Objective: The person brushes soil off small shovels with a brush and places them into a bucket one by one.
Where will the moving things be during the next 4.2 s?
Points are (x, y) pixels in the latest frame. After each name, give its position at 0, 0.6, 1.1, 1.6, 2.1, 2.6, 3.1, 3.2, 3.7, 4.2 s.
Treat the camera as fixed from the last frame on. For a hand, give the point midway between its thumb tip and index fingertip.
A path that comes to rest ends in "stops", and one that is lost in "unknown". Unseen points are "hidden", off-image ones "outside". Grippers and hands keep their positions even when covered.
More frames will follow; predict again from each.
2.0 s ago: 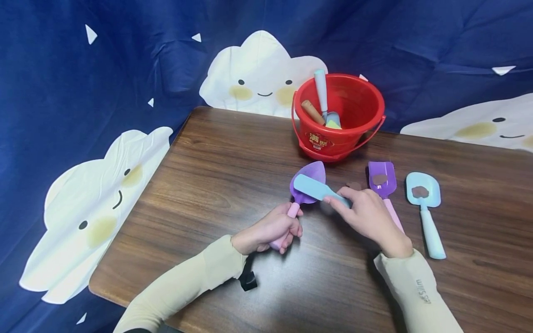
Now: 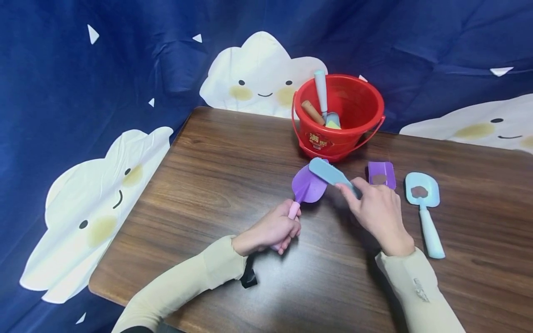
light blue brush: (335, 177) (330, 179) (323, 191) (350, 171) (330, 186) (352, 168) (354, 167) (353, 166) (349, 169) (322, 184)
pointed purple shovel with pink handle: (300, 198) (301, 196) (299, 194) (298, 198) (298, 197) (295, 195) (295, 193) (292, 190) (295, 193) (301, 201)
left hand: (304, 225) (304, 224) (304, 219) (301, 223) (301, 223) (300, 215) (299, 211) (298, 210) (303, 210) (311, 216)
right hand: (350, 188) (346, 190) (342, 199) (365, 185) (346, 197) (366, 182) (366, 181) (366, 181) (363, 183) (337, 195)

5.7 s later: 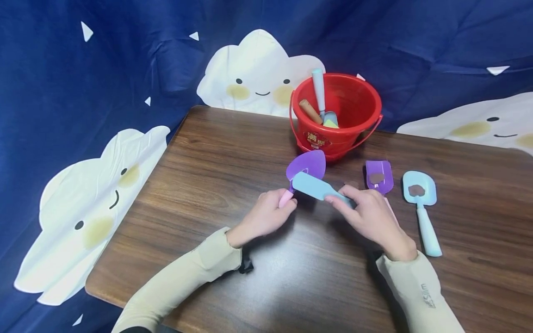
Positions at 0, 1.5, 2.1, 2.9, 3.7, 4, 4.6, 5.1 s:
light blue brush: (320, 190) (341, 170) (313, 186) (331, 172) (348, 167) (335, 174) (339, 172) (364, 165)
pointed purple shovel with pink handle: (292, 188) (297, 199) (299, 197) (302, 197) (303, 199) (299, 194) (299, 194) (300, 164)
left hand: (297, 205) (293, 214) (296, 213) (301, 211) (298, 214) (300, 209) (297, 210) (299, 183)
right hand: (339, 200) (354, 183) (333, 196) (346, 187) (361, 183) (352, 189) (355, 186) (375, 180)

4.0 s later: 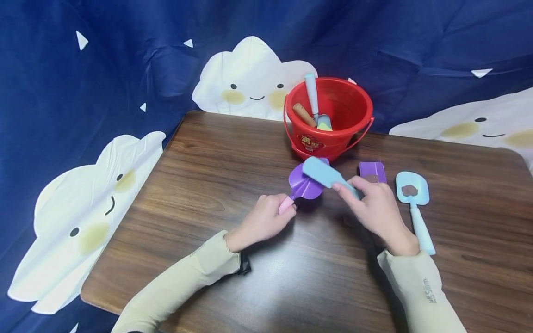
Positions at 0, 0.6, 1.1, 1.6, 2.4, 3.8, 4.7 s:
light blue brush: (328, 176) (332, 173) (356, 166) (359, 166) (365, 165) (394, 163) (411, 168)
pointed purple shovel with pink handle: (294, 196) (293, 196) (294, 166) (302, 129) (307, 119) (311, 120) (311, 120)
left hand: (295, 211) (292, 212) (293, 185) (302, 147) (302, 128) (316, 170) (388, 219)
right hand: (345, 190) (348, 187) (368, 180) (371, 181) (378, 180) (404, 176) (422, 185)

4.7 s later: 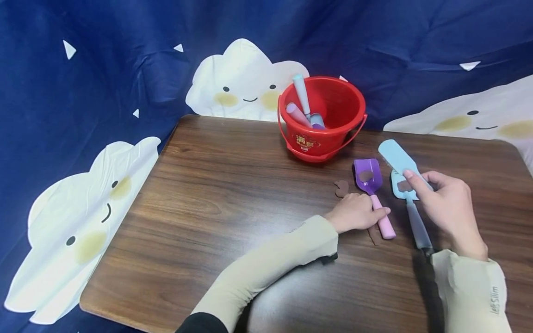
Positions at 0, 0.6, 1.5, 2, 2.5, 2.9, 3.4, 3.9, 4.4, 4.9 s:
light blue brush: (404, 164) (399, 165) (398, 167) (393, 167) (373, 169) (347, 179) (320, 195) (322, 192) (324, 189) (340, 174)
square purple shovel with pink handle: (372, 193) (371, 192) (368, 186) (362, 198) (320, 199) (302, 201) (302, 200) (302, 201) (302, 203) (307, 208)
brown soil piece: (366, 176) (366, 176) (369, 173) (371, 184) (328, 181) (308, 181) (309, 179) (312, 178) hidden hidden
left hand: (383, 215) (389, 216) (377, 205) (365, 219) (326, 219) (312, 221) (312, 223) (311, 223) (310, 226) (315, 231)
right hand: (415, 180) (409, 180) (409, 182) (406, 184) (393, 189) (364, 193) (337, 205) (339, 203) (340, 199) (356, 187)

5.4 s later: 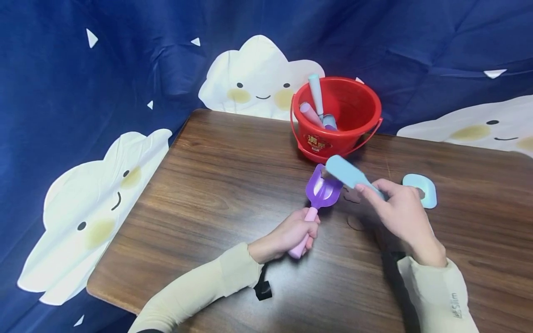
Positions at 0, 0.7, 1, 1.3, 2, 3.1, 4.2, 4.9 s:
light blue brush: (351, 176) (343, 184) (344, 177) (326, 200) (335, 186) (328, 191) stops
square purple shovel with pink handle: (315, 207) (312, 214) (308, 212) (309, 210) (309, 210) (307, 204) (307, 201) (309, 198)
left hand: (323, 230) (321, 237) (319, 234) (318, 234) (316, 234) (314, 228) (313, 224) (317, 221)
right hand: (366, 192) (359, 194) (359, 191) (344, 212) (351, 197) (347, 200) (345, 202) (347, 197)

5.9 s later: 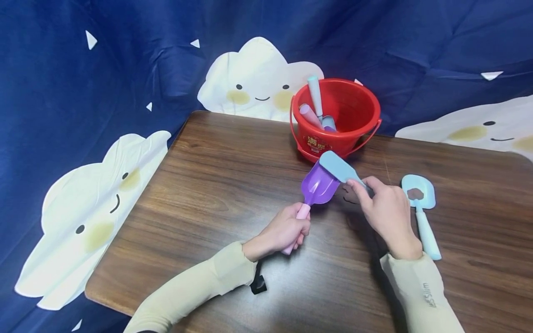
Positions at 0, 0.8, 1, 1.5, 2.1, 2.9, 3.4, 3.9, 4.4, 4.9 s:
light blue brush: (344, 173) (361, 163) (360, 163) (342, 177) (318, 198) (322, 190) (344, 174) (326, 187) (342, 175) (318, 199)
brown soil piece: hidden (323, 184) (320, 182) (316, 182) (314, 179) (318, 174) (321, 170) (327, 172) (358, 167) (359, 160)
left hand: (313, 227) (313, 214) (311, 214) (314, 212) (318, 211) (317, 218) (317, 221) (314, 223) (312, 222) (309, 223)
right hand: (361, 183) (375, 178) (373, 179) (359, 190) (336, 208) (342, 200) (358, 188) (343, 198) (357, 188) (337, 207)

